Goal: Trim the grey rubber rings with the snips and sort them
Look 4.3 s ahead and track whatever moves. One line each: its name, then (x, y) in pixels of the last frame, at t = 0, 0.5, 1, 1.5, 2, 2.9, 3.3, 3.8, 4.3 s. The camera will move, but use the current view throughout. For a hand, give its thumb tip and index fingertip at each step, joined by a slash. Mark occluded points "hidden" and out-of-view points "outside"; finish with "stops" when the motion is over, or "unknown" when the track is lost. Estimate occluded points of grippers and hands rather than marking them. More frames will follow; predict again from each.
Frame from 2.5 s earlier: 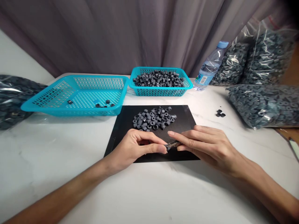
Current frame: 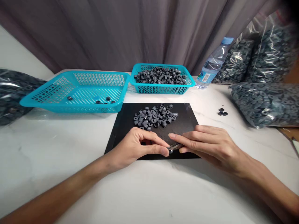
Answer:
pink-handled thread snips: (178, 146) (179, 142) (183, 135) (175, 132) (182, 133) stops
grey rubber ring: (171, 151) (171, 149) (171, 148) (167, 146) (167, 140) hidden hidden (225, 111) (225, 111)
grey rubber ring: hidden hidden hidden hidden hidden hidden (145, 129) (149, 133) (153, 136)
left hand: (169, 154)/(170, 151) (169, 152)/(171, 148) (169, 152)/(171, 148) (167, 149)/(166, 146) (164, 139)/(164, 146) (145, 127)/(145, 126) (147, 131)/(142, 130) (150, 132)/(149, 135) (154, 140)/(154, 136)
right hand: (186, 148)/(173, 136) (187, 145)/(173, 133) (190, 139)/(176, 127) (177, 134)/(171, 125) (170, 147)/(164, 137) (222, 110)/(223, 119) (220, 109)/(220, 118) (227, 102)/(235, 111) (212, 105)/(213, 110)

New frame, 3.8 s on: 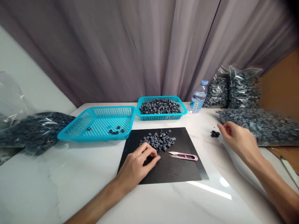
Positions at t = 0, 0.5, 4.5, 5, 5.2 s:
left hand: (157, 156)/(156, 159) (161, 163)/(160, 160) (164, 166)/(164, 166) stops
right hand: (219, 127)/(227, 134) (206, 130)/(209, 134) unknown

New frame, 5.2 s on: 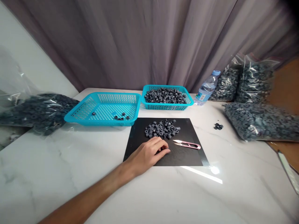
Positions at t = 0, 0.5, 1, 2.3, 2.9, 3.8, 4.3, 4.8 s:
left hand: (170, 153)/(168, 153) (174, 147)/(172, 149) (171, 145)/(170, 148) (174, 149)/(174, 147) (173, 148)/(175, 151) (171, 142)/(176, 150) (174, 148)/(175, 154) (176, 148)/(180, 158)

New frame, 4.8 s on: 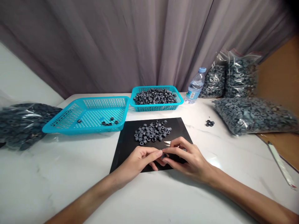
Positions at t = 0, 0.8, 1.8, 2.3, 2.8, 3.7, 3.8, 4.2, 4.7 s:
grey rubber ring: (164, 156) (163, 154) (162, 151) (157, 146) hidden hidden hidden hidden hidden
left hand: (164, 152)/(170, 163) (167, 160)/(163, 152) (162, 149)/(162, 158) (155, 146)/(156, 150) (111, 118)/(110, 120) (113, 120)/(110, 122) (114, 120)/(110, 122) (114, 121)/(110, 121) (115, 121)/(113, 123)
right hand: (168, 158)/(164, 152) (170, 155)/(166, 153) (168, 156)/(165, 152) (167, 156)/(165, 148) (170, 147)/(168, 145) (172, 148)/(160, 142) (171, 149)/(160, 143) (167, 152)/(160, 143) (169, 152)/(162, 148)

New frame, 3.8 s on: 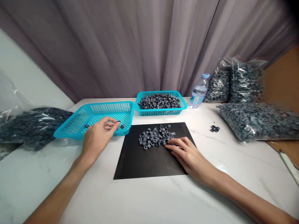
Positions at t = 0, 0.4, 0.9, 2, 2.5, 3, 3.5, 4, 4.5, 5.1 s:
grey rubber ring: (164, 143) (164, 143) (166, 148) (170, 153) hidden hidden hidden (168, 155) stops
left hand: (120, 123)/(117, 125) (121, 124)/(117, 124) (122, 125)/(119, 126) (122, 125)/(120, 126) (121, 124)/(118, 127) (117, 125)/(119, 125) (123, 121)/(121, 119) (165, 162)/(166, 155) (165, 163)/(170, 155) (164, 159)/(168, 157)
right hand: (175, 153)/(165, 147) (171, 157)/(164, 147) (174, 157)/(167, 152) (174, 157)/(174, 158) (173, 158)/(169, 155) (177, 155)/(168, 150) (175, 155)/(172, 151) (173, 156)/(168, 153) (170, 159)/(171, 154) (171, 160)/(169, 155)

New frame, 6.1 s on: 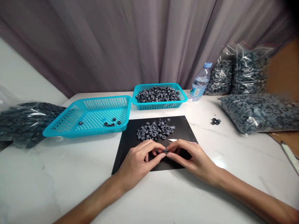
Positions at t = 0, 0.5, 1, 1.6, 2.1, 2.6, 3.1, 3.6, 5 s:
left hand: (163, 154)/(166, 152) (163, 156)/(165, 154) (161, 157)/(163, 157) (165, 157)/(164, 158) (164, 153)/(165, 162) (165, 157)/(165, 153) (164, 155)/(165, 155) (164, 153)/(165, 154) (166, 152)/(167, 149)

